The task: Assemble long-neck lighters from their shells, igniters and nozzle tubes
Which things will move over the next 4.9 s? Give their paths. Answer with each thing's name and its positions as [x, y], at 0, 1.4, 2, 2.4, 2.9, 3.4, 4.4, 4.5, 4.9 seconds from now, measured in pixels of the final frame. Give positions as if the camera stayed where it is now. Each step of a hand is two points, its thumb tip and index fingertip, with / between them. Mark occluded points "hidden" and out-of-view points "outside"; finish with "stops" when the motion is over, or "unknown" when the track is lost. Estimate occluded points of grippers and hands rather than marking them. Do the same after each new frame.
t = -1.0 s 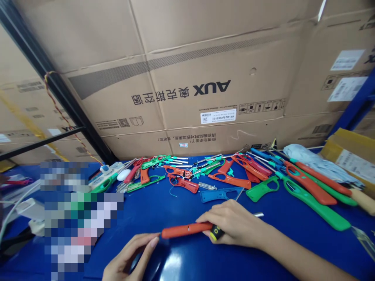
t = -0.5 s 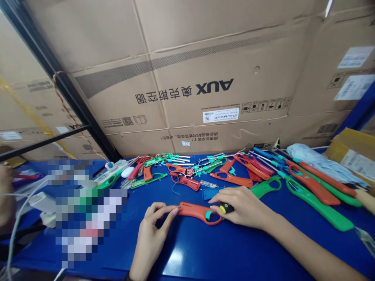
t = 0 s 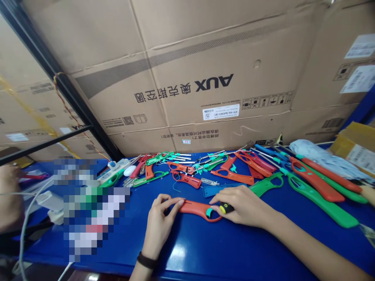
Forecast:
assembled red long-neck lighter: [207, 212] [213, 216] [213, 216] [214, 219] stops
black and yellow screwdriver: [226, 208] [189, 178] [191, 171] [188, 175] [186, 178] [172, 191] [172, 189] [174, 185] [174, 185]
left hand: [183, 200]/[183, 199] [188, 207]/[191, 206] [196, 218]/[193, 204] [197, 221]/[195, 206] stops
right hand: [217, 208]/[212, 206] [167, 173]/[176, 188] [174, 164]/[187, 180] [170, 168]/[186, 182] [170, 171]/[183, 185] [167, 179]/[164, 189] [165, 179]/[163, 183] [162, 189]/[168, 178] [167, 181]/[167, 180]

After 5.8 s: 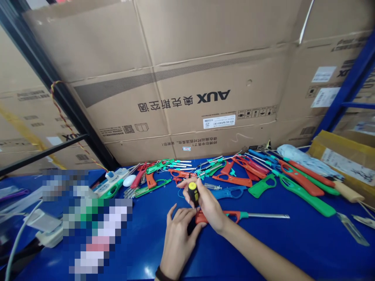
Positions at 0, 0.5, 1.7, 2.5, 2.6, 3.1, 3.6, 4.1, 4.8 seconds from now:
assembled red long-neck lighter: [231, 216] [229, 215] [230, 218] [233, 220] [233, 218] [237, 216] [240, 228] [171, 244] [103, 196]
black and yellow screwdriver: [194, 196] [191, 203] [191, 199] [189, 196] [192, 198] [192, 199] [189, 208] [246, 167] [242, 177]
left hand: [202, 223]/[202, 213] [198, 222]/[199, 214] [199, 222]/[201, 215] [201, 223]/[203, 215] [202, 223]/[202, 217] [203, 224]/[203, 213] [206, 238]/[208, 220] [159, 257]/[158, 242] [95, 207]/[92, 205]
right hand: [198, 178]/[184, 190] [192, 188]/[180, 197] [193, 185]/[185, 192] [189, 190]/[183, 189] [193, 185]/[181, 194] [182, 204]/[198, 195] [163, 213]/[195, 203] [246, 152]/[245, 158] [234, 173]/[233, 178]

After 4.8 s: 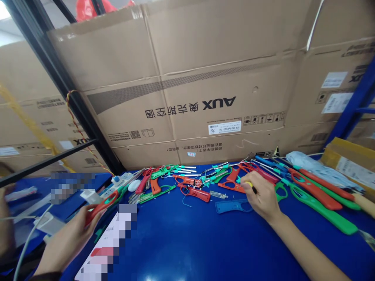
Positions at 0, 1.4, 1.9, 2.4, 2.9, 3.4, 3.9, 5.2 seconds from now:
assembled red long-neck lighter: [109, 201] [115, 195] stops
black and yellow screwdriver: [250, 187] [237, 225] stops
red lighter shell half: [155, 185] [155, 184] [155, 179] [192, 232] [187, 242] [187, 231] stops
red lighter shell half: [234, 187] [234, 187] [234, 187] [234, 187] [240, 185] [213, 219] [207, 228] [207, 228]
left hand: [101, 212]/[98, 210] [157, 186]/[160, 182] [149, 174]/[155, 186] [187, 209]/[188, 213] [186, 221]/[179, 225] [182, 194]/[176, 203] [187, 184]/[186, 187] [193, 194]/[190, 179]
right hand: [242, 183]/[241, 187] [221, 201]/[224, 206] [224, 195]/[226, 199] [249, 179]/[247, 179] [246, 190]/[243, 185] [215, 217]/[217, 221] [217, 196]/[216, 202] [200, 167]/[199, 169]

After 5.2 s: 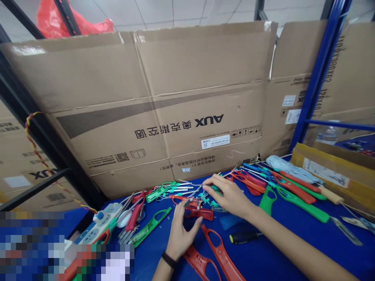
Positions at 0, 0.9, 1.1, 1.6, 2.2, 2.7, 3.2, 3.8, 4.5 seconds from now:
nozzle tube with green collar and wired igniter: [214, 188] [219, 188] [222, 191] [210, 199] [209, 203] [206, 206] [211, 213] [210, 209] [209, 205]
left hand: [198, 215]/[193, 199] [179, 205]/[186, 204] [174, 195]/[177, 196] [174, 208]/[184, 198] [172, 209]/[182, 206] [176, 213]/[177, 210] [178, 209]/[177, 215] [177, 209]/[177, 211] [181, 209]/[186, 204]
right hand: [206, 188]/[203, 188] [213, 188]/[216, 193] [213, 191]/[214, 192] [204, 199]/[202, 200] [206, 203]/[204, 205] [205, 210]/[200, 204] [205, 206]/[210, 211] [208, 211]/[205, 210] [209, 207]/[202, 204]

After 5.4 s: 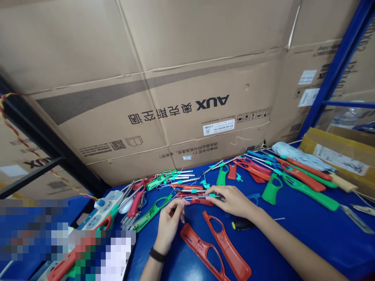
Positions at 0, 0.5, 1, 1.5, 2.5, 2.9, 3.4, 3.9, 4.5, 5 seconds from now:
nozzle tube with green collar and wired igniter: [210, 196] [211, 206] [213, 202] [217, 202] [210, 215] [206, 210] [203, 208] [203, 207] [208, 204] [211, 191]
left hand: [187, 200]/[189, 204] [184, 199]/[185, 202] [178, 196]/[178, 194] [179, 197]/[184, 199] [193, 209]/[194, 206] [190, 204]/[190, 205] [190, 203]/[189, 206] [186, 202]/[185, 205] [183, 201]/[181, 203] [175, 196]/[178, 194]
right hand: [208, 199]/[205, 196] [206, 202]/[213, 214] [208, 193]/[210, 199] [212, 193]/[212, 201] [202, 210]/[205, 220] [200, 206]/[202, 217] [199, 205]/[202, 217] [201, 205]/[204, 218] [203, 205]/[204, 213] [212, 193]/[205, 189]

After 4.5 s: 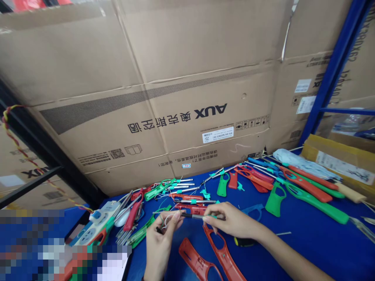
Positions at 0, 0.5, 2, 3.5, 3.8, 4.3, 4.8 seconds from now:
nozzle tube with green collar and wired igniter: [208, 217] [211, 202] [213, 200] [213, 204] stops
left hand: [182, 214]/[180, 216] [173, 208]/[177, 206] [164, 212]/[167, 208] [173, 211]/[176, 207] [174, 215]/[174, 216] [172, 213]/[173, 218] [174, 212]/[176, 215]
right hand: [202, 219]/[204, 227] [212, 204]/[205, 200] [215, 201]/[208, 198] [213, 206]/[207, 203] stops

